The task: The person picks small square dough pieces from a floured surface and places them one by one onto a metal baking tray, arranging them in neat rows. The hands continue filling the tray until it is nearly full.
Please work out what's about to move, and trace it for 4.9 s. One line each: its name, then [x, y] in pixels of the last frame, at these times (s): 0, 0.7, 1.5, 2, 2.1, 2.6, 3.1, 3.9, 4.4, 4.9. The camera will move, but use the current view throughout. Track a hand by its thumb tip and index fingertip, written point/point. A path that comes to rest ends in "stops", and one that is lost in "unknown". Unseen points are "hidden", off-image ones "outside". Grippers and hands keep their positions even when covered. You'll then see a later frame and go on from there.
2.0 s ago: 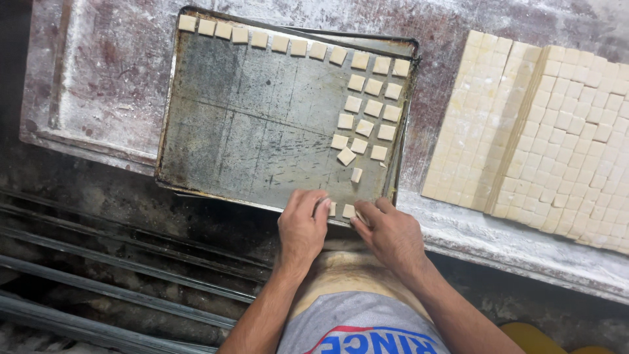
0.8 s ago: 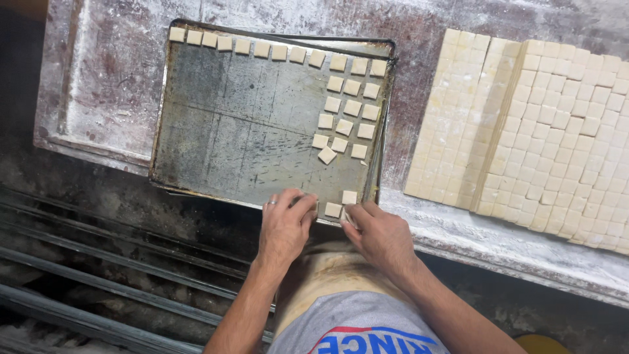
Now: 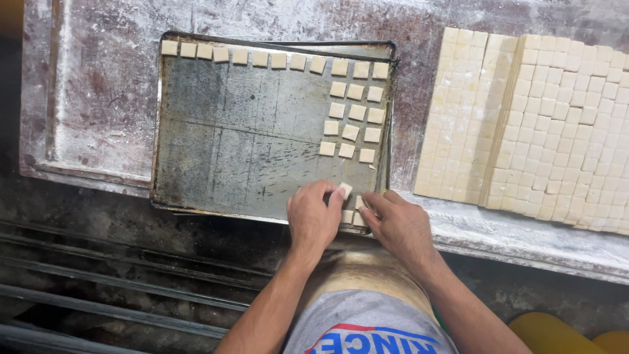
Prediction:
left hand: [342, 189]/[338, 195] [328, 207]/[327, 201] [347, 203]/[343, 194] [366, 185]/[365, 179] [363, 182]/[361, 178] [336, 178]/[337, 173] [319, 177]/[320, 174] [367, 189]/[366, 182] [353, 169]/[348, 169] [324, 165]/[321, 161]
right hand: [362, 209]/[365, 199] [364, 216]/[361, 206] [377, 211]/[373, 202] [394, 207]/[393, 202] [391, 208]/[388, 204] [367, 206]/[365, 197] [345, 188]/[348, 183] [371, 202]/[376, 175] [382, 189]/[379, 177] [335, 172]/[336, 162]

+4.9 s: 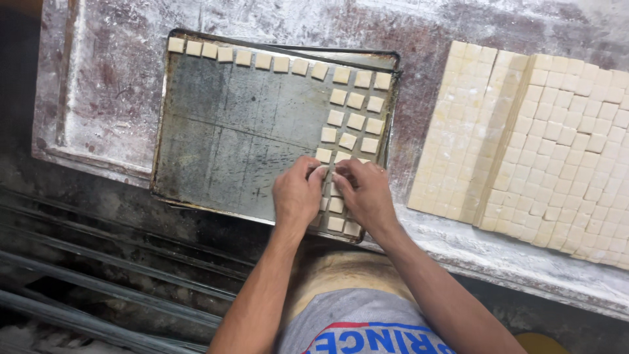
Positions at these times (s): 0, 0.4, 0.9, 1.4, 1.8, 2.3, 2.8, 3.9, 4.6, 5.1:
long dough strip: hidden hidden [436, 127] [436, 127] [428, 120] [434, 111] [387, 120] [424, 130] [418, 137] [418, 137]
left hand: [321, 170]/[319, 165] [324, 172]/[324, 166] [178, 108]/[171, 112] [437, 81]/[444, 55] [443, 82]/[438, 78] [422, 100]/[421, 93] [363, 114]/[376, 97] [423, 124]/[414, 105] [318, 111]/[307, 92] [311, 102]/[310, 100]
right hand: [332, 177]/[335, 168] [344, 181]/[345, 172] [385, 209]/[387, 201] [428, 150]/[427, 141] [458, 103]/[455, 79] [437, 133]/[424, 91] [393, 126]/[387, 129] [435, 135]/[421, 135] [354, 124]/[353, 111] [330, 108]/[327, 98]

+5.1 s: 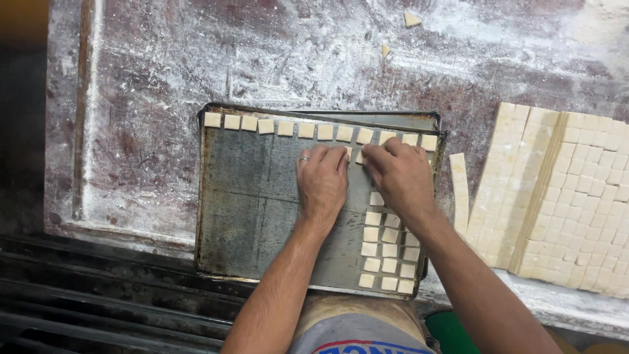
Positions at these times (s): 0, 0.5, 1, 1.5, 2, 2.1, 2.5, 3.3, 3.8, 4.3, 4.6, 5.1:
long dough strip: [460, 192] [460, 192] [460, 192] [460, 205] [448, 208] [436, 207] [410, 227] [402, 222] [425, 251] [396, 241] [376, 241] [320, 219]
left hand: [347, 156]/[346, 152] [325, 154]/[321, 143] [316, 152]/[314, 146] [447, 179]/[447, 164] [435, 206]/[432, 192] [413, 196]/[413, 184] [412, 227]/[422, 207] [389, 225]/[390, 207] [421, 258]/[408, 229] [389, 250]/[385, 229] [370, 242]/[373, 220] [318, 220]/[321, 202]
right hand: [367, 161]/[363, 151] [335, 161]/[340, 147] [333, 167]/[336, 150] [441, 217]/[457, 198] [435, 216]/[424, 211] [430, 214]/[423, 215] [413, 236]/[384, 219] [423, 211]/[396, 224] [422, 202]/[393, 222] [408, 240]/[398, 238] [379, 205]/[354, 227] [327, 221]/[326, 214]

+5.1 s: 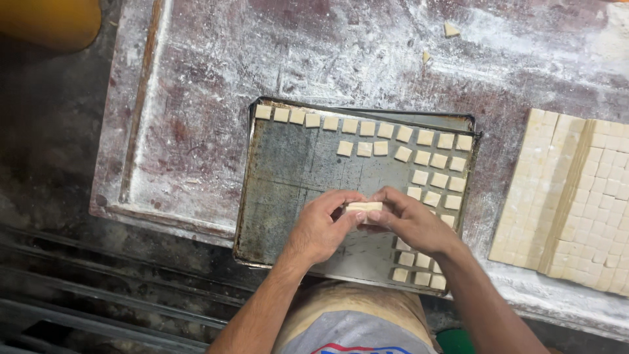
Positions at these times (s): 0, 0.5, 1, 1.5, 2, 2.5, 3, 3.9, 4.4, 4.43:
square dough piece: hidden [335, 169] [317, 149] [302, 145] [294, 146] [265, 140] [271, 138] [264, 136] stops
square dough piece: hidden [406, 173] [396, 168] [387, 164] [387, 164] [387, 164] [387, 164] [399, 170] stops
left hand: [360, 212]/[362, 195] [341, 179]/[337, 166] [317, 154]/[313, 144] [302, 147]/[302, 136] [295, 146]/[294, 141] [267, 142]/[266, 133] [278, 143]/[273, 137] [391, 175]/[383, 179] [389, 173]/[380, 176] [384, 167]/[378, 170]
right hand: [368, 213]/[365, 209] [384, 179]/[387, 167] [382, 157]/[386, 147] [382, 147]/[384, 134] [316, 156]/[313, 138] [294, 152]/[291, 141] [315, 163]/[322, 153] [395, 160]/[392, 153] [394, 134]/[393, 129] [393, 135]/[393, 130]

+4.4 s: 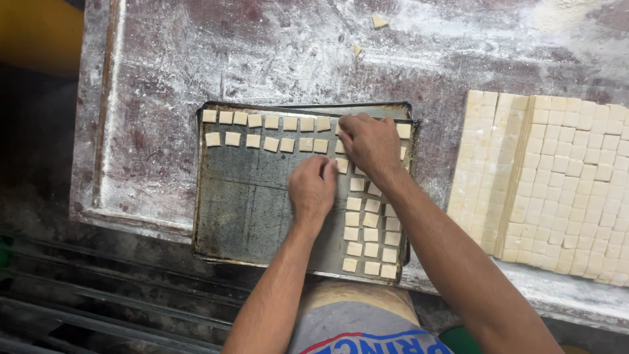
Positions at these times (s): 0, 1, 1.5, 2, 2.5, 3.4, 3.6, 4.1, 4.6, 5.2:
long dough strip: [465, 167] [465, 167] [465, 167] [465, 167] [465, 167] [470, 144] [455, 153] [368, 182] [314, 186] [290, 166]
left hand: [334, 161]/[330, 165] [303, 163]/[303, 161] [297, 160]/[295, 157] [292, 165]/[291, 160] [298, 148]/[294, 142] [460, 136]/[464, 130] [444, 156]/[442, 150] [341, 173]/[343, 167] [263, 169]/[267, 157] [270, 162]/[270, 154]
right hand: [340, 129]/[341, 124] [319, 173]/[324, 158] [319, 171]/[326, 160] [313, 171]/[315, 161] [319, 164]/[320, 150] [478, 141]/[474, 122] [473, 159]/[462, 130] [369, 197]/[359, 188] [304, 185]/[306, 193] [281, 171]/[289, 169]

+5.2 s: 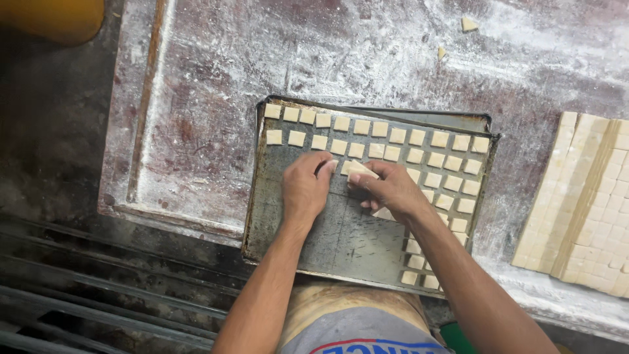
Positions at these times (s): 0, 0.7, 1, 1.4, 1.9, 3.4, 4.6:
long dough strip: [364, 173] [331, 175] [321, 173] [307, 165] [335, 196] [458, 247] [431, 254]
square dough piece: hidden hidden hidden [285, 167] [270, 155] stops
left hand: [332, 165]/[331, 155] [321, 173]/[313, 163] [290, 157]/[288, 151] [292, 170]/[290, 165] [350, 209]/[345, 203] [453, 251]/[445, 230] [424, 255]/[425, 237]
right hand: [351, 177]/[352, 173] [321, 176]/[319, 180] [323, 164]/[318, 173] [308, 156]/[306, 169] [341, 149]/[326, 153] [456, 250]/[447, 257] [424, 222]/[396, 235]

